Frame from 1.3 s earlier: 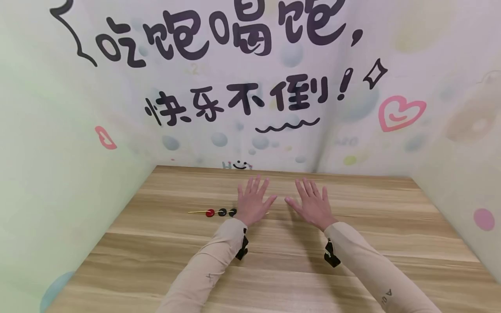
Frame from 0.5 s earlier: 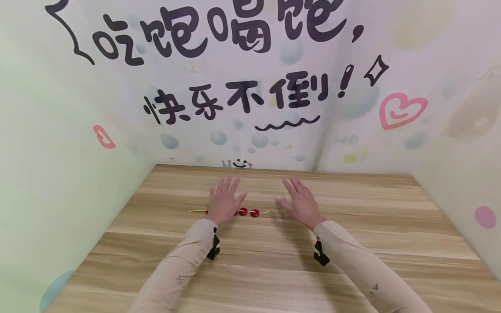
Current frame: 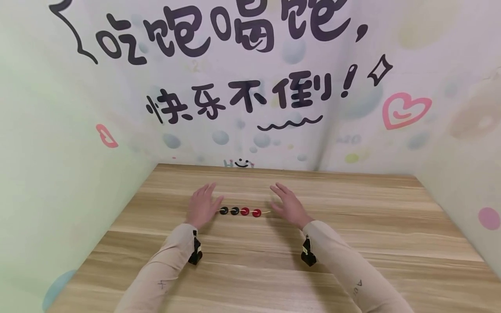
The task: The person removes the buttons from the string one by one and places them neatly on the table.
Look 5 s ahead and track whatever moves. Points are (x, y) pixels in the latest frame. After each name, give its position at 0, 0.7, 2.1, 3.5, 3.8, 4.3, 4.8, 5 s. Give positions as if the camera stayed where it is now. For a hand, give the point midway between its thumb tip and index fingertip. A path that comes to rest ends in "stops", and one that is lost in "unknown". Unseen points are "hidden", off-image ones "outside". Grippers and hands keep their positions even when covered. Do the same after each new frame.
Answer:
yellow string: (229, 210) (229, 210) (231, 211) (274, 213) (279, 212) stops
red button: (211, 211) (211, 211) (213, 211) (254, 212) (260, 212) (263, 212) stops
black button: (224, 210) (224, 210) (225, 211) (268, 213) (273, 213) (277, 213) stops
black button: (235, 211) (235, 211) (237, 211) (280, 213) (286, 213) stops
red button: (245, 211) (245, 211) (247, 212) (291, 214) (296, 214) stops
red button: (257, 213) (257, 213) (260, 213) (304, 215) (311, 215) stops
left hand: (219, 189) (206, 203) (204, 212) (245, 209) (250, 210) (254, 212) (257, 212) (259, 211)
right hand: (270, 195) (264, 206) (267, 211) (311, 214) (317, 214) (320, 215) (318, 210) (312, 205)

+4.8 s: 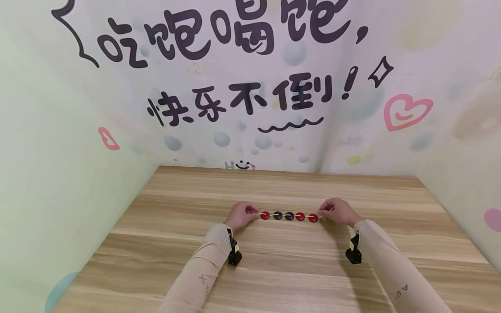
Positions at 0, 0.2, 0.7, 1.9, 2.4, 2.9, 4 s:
yellow string: (284, 215) (284, 214) (283, 214) (265, 209) (267, 210) (270, 210) (276, 209)
red button: (265, 215) (265, 215) (265, 214) (269, 212) stops
left hand: (258, 214) (260, 214) (260, 215) (264, 207) (264, 211) (266, 210) (272, 211)
right hand: (319, 212) (313, 207) (283, 208) (269, 212) (272, 210) (275, 209) (276, 208)

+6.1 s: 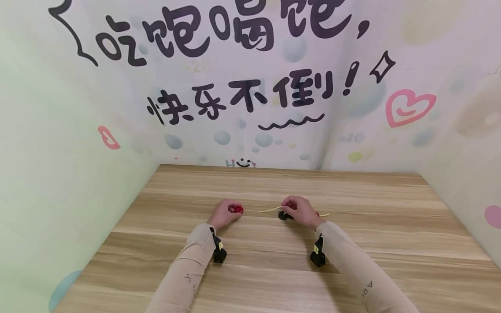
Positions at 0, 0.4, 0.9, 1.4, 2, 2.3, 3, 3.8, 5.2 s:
left hand: (240, 210) (242, 208) (259, 206) (274, 210) (274, 206) (273, 209) (278, 208) (276, 207) (273, 208)

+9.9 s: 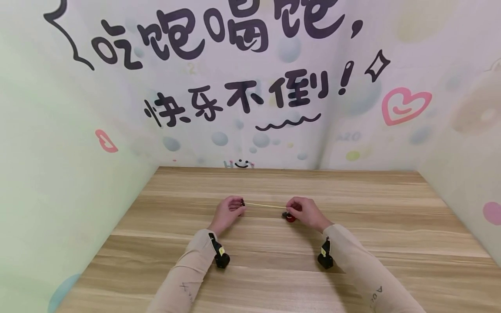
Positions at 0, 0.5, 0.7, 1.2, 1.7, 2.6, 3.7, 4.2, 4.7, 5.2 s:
yellow string: (272, 206) (270, 214) (270, 214) (271, 214) (270, 214) (277, 209) (278, 206) (273, 216) stops
black button: (243, 203) (229, 205) (227, 208) (228, 211) stops
left hand: (243, 203) (231, 205) (228, 209) (229, 212) (229, 212) (271, 204) (274, 205) stops
right hand: (286, 209) (286, 209) (285, 209) (285, 209) (285, 209) (283, 207) (280, 208) (278, 207) (278, 211) (276, 215)

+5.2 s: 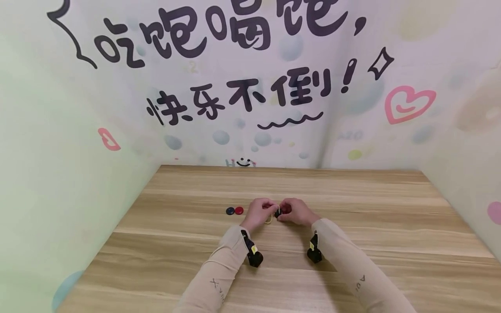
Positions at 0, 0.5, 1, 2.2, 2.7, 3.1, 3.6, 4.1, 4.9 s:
yellow string: (271, 216) (270, 214) (270, 214) (270, 216) (271, 214) (270, 214) (273, 208) (276, 211) (278, 205)
black button: (278, 213) (280, 211) (281, 211) (281, 211) (281, 210) (280, 211) (281, 208) (279, 206) (267, 203)
left hand: (277, 206) (274, 206) (273, 206) (271, 210) (272, 209) (273, 206) (276, 205) (278, 206) (266, 203)
right hand: (278, 214) (279, 213) (279, 213) (281, 211) (281, 209) (280, 211) (280, 207) (280, 206) (287, 207)

